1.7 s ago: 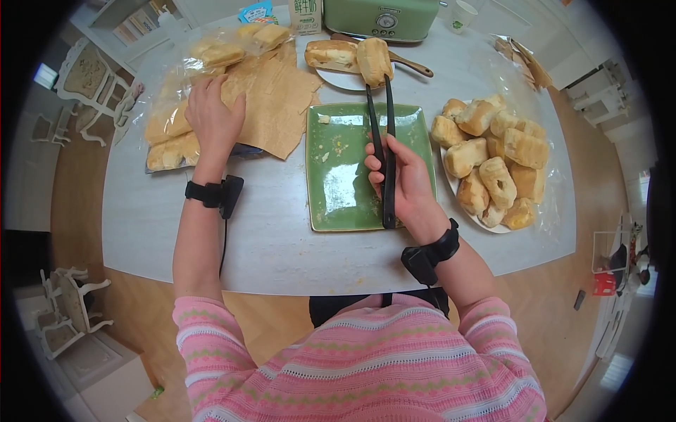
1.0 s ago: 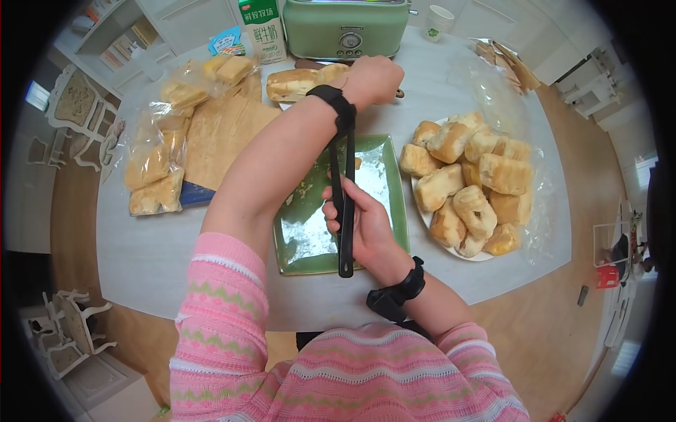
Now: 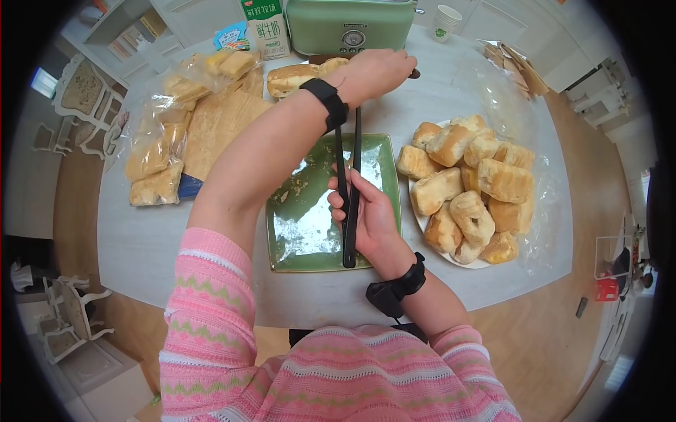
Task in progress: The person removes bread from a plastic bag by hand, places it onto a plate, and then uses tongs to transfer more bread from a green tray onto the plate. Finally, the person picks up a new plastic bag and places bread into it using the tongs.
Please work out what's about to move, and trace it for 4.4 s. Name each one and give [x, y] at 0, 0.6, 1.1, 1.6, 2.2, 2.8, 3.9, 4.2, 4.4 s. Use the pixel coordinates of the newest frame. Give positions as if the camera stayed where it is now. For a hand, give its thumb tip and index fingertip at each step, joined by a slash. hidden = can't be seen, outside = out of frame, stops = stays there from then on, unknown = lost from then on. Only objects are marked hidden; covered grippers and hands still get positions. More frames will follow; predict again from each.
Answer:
black tongs: [349, 185] [352, 184] [354, 183] [355, 184] [368, 166] [338, 177] [357, 183] stops
bronze table knife: [364, 63] [298, 26] [245, 86] [251, 92] [253, 93] [255, 93] [291, 75] [303, 78] [303, 78]
short toasted bread roll: [334, 69] [337, 85] [334, 86] [334, 86] [333, 87] [326, 93] stops
left hand: [399, 73]/[402, 69] [308, 38]/[308, 15] [234, 86]/[229, 69] [239, 92]/[235, 76] [240, 92]/[235, 75] [239, 94]/[233, 77] [251, 86]/[242, 83] [261, 95]/[262, 93] [258, 96]/[263, 94]
right hand: [356, 171]/[343, 172] [358, 169]/[348, 175] [360, 170]/[350, 175] [358, 171]/[350, 179] [365, 151]/[362, 162] [334, 162]/[331, 173] [358, 175]/[350, 185] stops

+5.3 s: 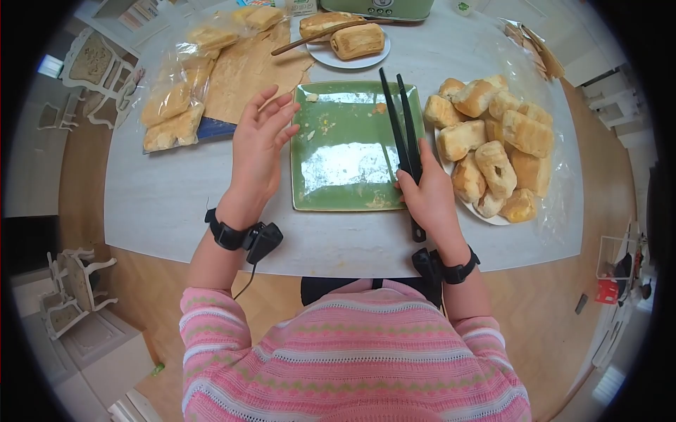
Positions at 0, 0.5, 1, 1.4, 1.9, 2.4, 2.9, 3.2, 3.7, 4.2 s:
clear plastic bag: [258, 17] [258, 17] [258, 17] [258, 17] [257, 17] [218, 14] [280, 148] [311, 208] [358, 140] [325, 138]
pale square pastry: [265, 18] [265, 18] [265, 18] [265, 18] [265, 18] [212, 27] [241, 203] [288, 257] [324, 152] [300, 129]
square pastry with browned base: [244, 15] [244, 15] [244, 15] [244, 15] [244, 15] [229, 12] [316, 174] [346, 250] [369, 187] [315, 180]
left hand: [287, 107]/[274, 89] [231, 174]/[224, 156] [178, 110]/[151, 101] [190, 94]/[165, 87] [223, 35]/[228, 16] outside [153, 141]/[172, 132] [263, 207]/[280, 201] [298, 219]/[326, 164] [314, 172]/[304, 141]
right hand: [403, 174]/[417, 142] [400, 168]/[414, 146] [383, 184]/[398, 152] [387, 203]/[396, 172] [373, 207]/[376, 179] [378, 216]/[379, 189] [345, 227]/[390, 154] [331, 270]/[341, 196] [388, 191]/[395, 154] [403, 216]/[417, 180]

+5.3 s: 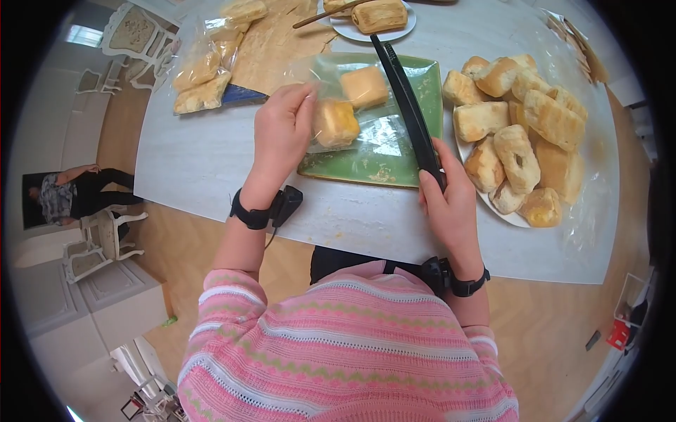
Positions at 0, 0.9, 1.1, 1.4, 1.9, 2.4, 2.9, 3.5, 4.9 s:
black tongs: [412, 114] [420, 124] [425, 128] [415, 133] [392, 117] [392, 124] [394, 115] [406, 141] [406, 141]
clear plastic bag: [343, 105] [297, 80] [279, 87] [263, 103] [260, 117] [268, 119] [264, 128] [277, 83] [623, 223]
pale square pastry: [364, 87] [380, 87] [380, 87] [369, 88] [352, 84] [345, 80] [335, 79] stops
square pastry with browned base: [335, 122] [341, 104] [337, 106] [337, 106] [325, 110] [328, 114] [335, 114] stops
left hand: [312, 95]/[313, 85] [246, 75]/[254, 65] [220, 83]/[231, 72] [201, 105]/[213, 95] [200, 125]/[210, 114] [206, 128]/[216, 116] [200, 139]/[209, 126] [240, 133]/[219, 102] [358, 173]/[374, 182]
right hand: [426, 177]/[435, 146] [432, 189]/[440, 158] [435, 196]/[444, 165] [426, 199]/[433, 168] [404, 180]/[412, 150] [400, 179]/[409, 152] [405, 170]/[413, 142] [408, 176]/[438, 133] [607, 240]/[602, 229]

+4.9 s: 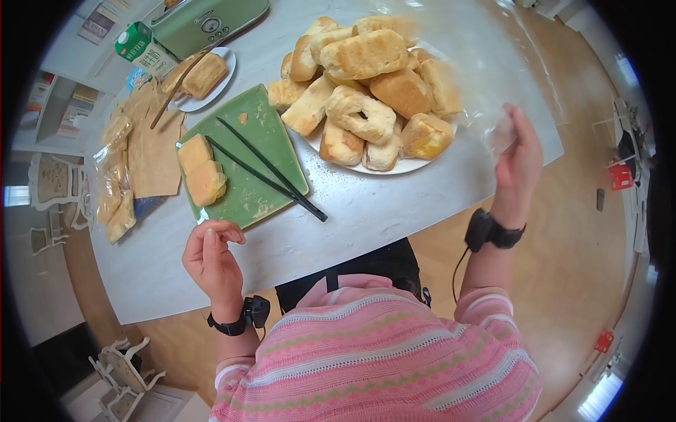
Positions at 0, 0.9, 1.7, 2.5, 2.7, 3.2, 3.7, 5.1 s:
black tongs: [269, 171] [269, 171] [269, 171] [269, 171] [269, 171] [269, 171] [269, 171] [254, 161]
clear plastic bag: [470, 79] [458, 64] [456, 103] stops
clear printed plastic bag: [107, 190] [107, 190] [102, 199] [91, 212] [91, 220] [178, 197] [228, 200] [202, 200]
square yellow custard pastry: hidden hidden [108, 205] [99, 207] [105, 216] [192, 224] [256, 222] [168, 208]
square yellow custard pastry: hidden hidden hidden hidden [83, 249] [186, 222] [260, 229] [185, 241]
left hand: [205, 230]/[226, 228] [216, 232]/[220, 225] [112, 186]/[97, 191] [76, 234]/[78, 229] [75, 256]/[74, 248] [114, 255]/[117, 232] [149, 262]/[173, 210] [144, 223]/[153, 205]
right hand: [517, 113]/[504, 107] [476, 109]/[475, 95] [481, 105]/[487, 83] [447, 113]/[448, 84] [413, 120]/[413, 87] [216, 243]/[201, 187] [227, 198]/[219, 188] [269, 193]/[258, 163]

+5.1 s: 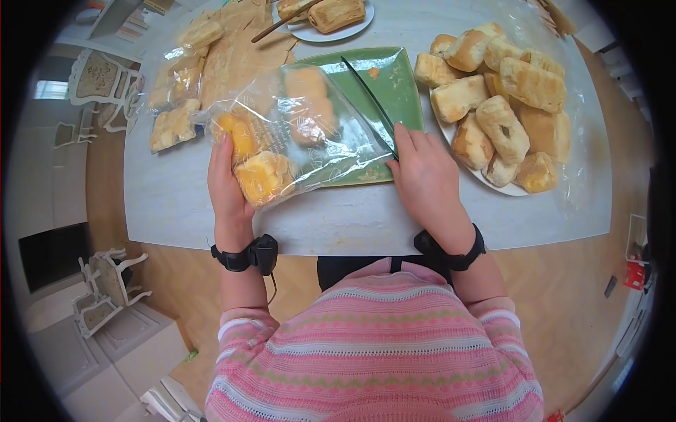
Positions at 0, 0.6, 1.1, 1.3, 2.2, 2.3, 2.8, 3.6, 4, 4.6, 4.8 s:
black tongs: [378, 121] [419, 157] [430, 161] [432, 163] [431, 156] [424, 150] [418, 121] [402, 115] stops
clear printed plastic bag: [290, 137] [299, 112] [315, 97] [315, 97] [258, 115] [261, 114] [259, 120] [264, 101] [343, 124] [529, 123] [606, 153]
square yellow custard pastry: [237, 133] [264, 89] [344, 91] [351, 87] stops
square yellow custard pastry: [264, 176] [272, 139] [287, 121] [300, 121] [359, 129] stops
left hand: [222, 139]/[239, 123] [243, 86]/[259, 83] [271, 65]/[287, 62] [278, 62]/[292, 60] [202, 92]/[223, 84] [207, 96]/[227, 88] [192, 116]/[215, 105] [217, 140]/[208, 114] [281, 170]/[270, 121] [345, 160]/[360, 140] [366, 166]/[379, 152]
right hand: [396, 162]/[401, 128] [445, 200]/[430, 176] [458, 208]/[440, 184] [458, 208]/[442, 185] [443, 196]/[436, 173] [435, 187]/[430, 165] [420, 163]/[426, 137] [398, 159]/[415, 113] [394, 185]/[398, 159] [566, 200]/[561, 199] [604, 205]/[601, 201]

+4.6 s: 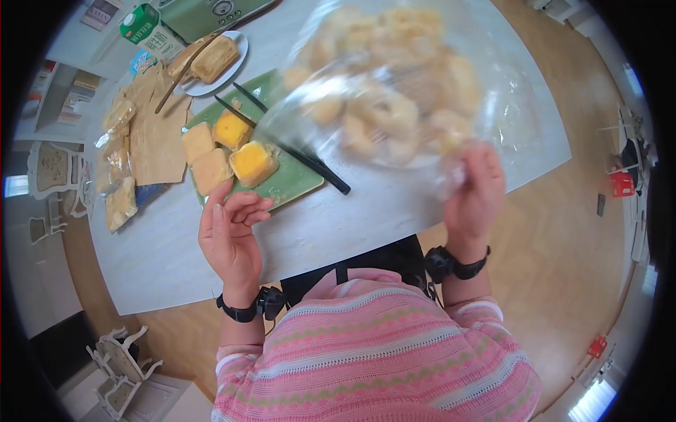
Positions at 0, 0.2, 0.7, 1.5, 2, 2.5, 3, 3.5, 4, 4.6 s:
clear printed plastic bag: [380, 90] [514, 76] [504, 90] [481, 48] [482, 77] stops
clear bag of pale bread: [118, 116] [118, 116] [118, 116] [118, 116] [118, 116] [118, 116] [118, 116] [118, 116] [118, 115] [109, 137]
left hand: [217, 205]/[229, 181] [241, 202]/[254, 183] [245, 206]/[257, 193] [240, 217]/[250, 205] [183, 226]/[190, 213] [118, 179]/[101, 174] [119, 157]/[106, 165] [109, 156]/[100, 167] [103, 139]/[101, 136] [68, 145]/[67, 138]
right hand: [474, 149]/[466, 150] [541, 133]/[535, 131] [529, 132]/[523, 139] [484, 91]/[480, 72] [515, 78]/[512, 70] [481, 85]/[480, 69] [471, 117]/[473, 100] [447, 115]/[448, 100] [441, 119]/[444, 105] [401, 146]/[406, 109]

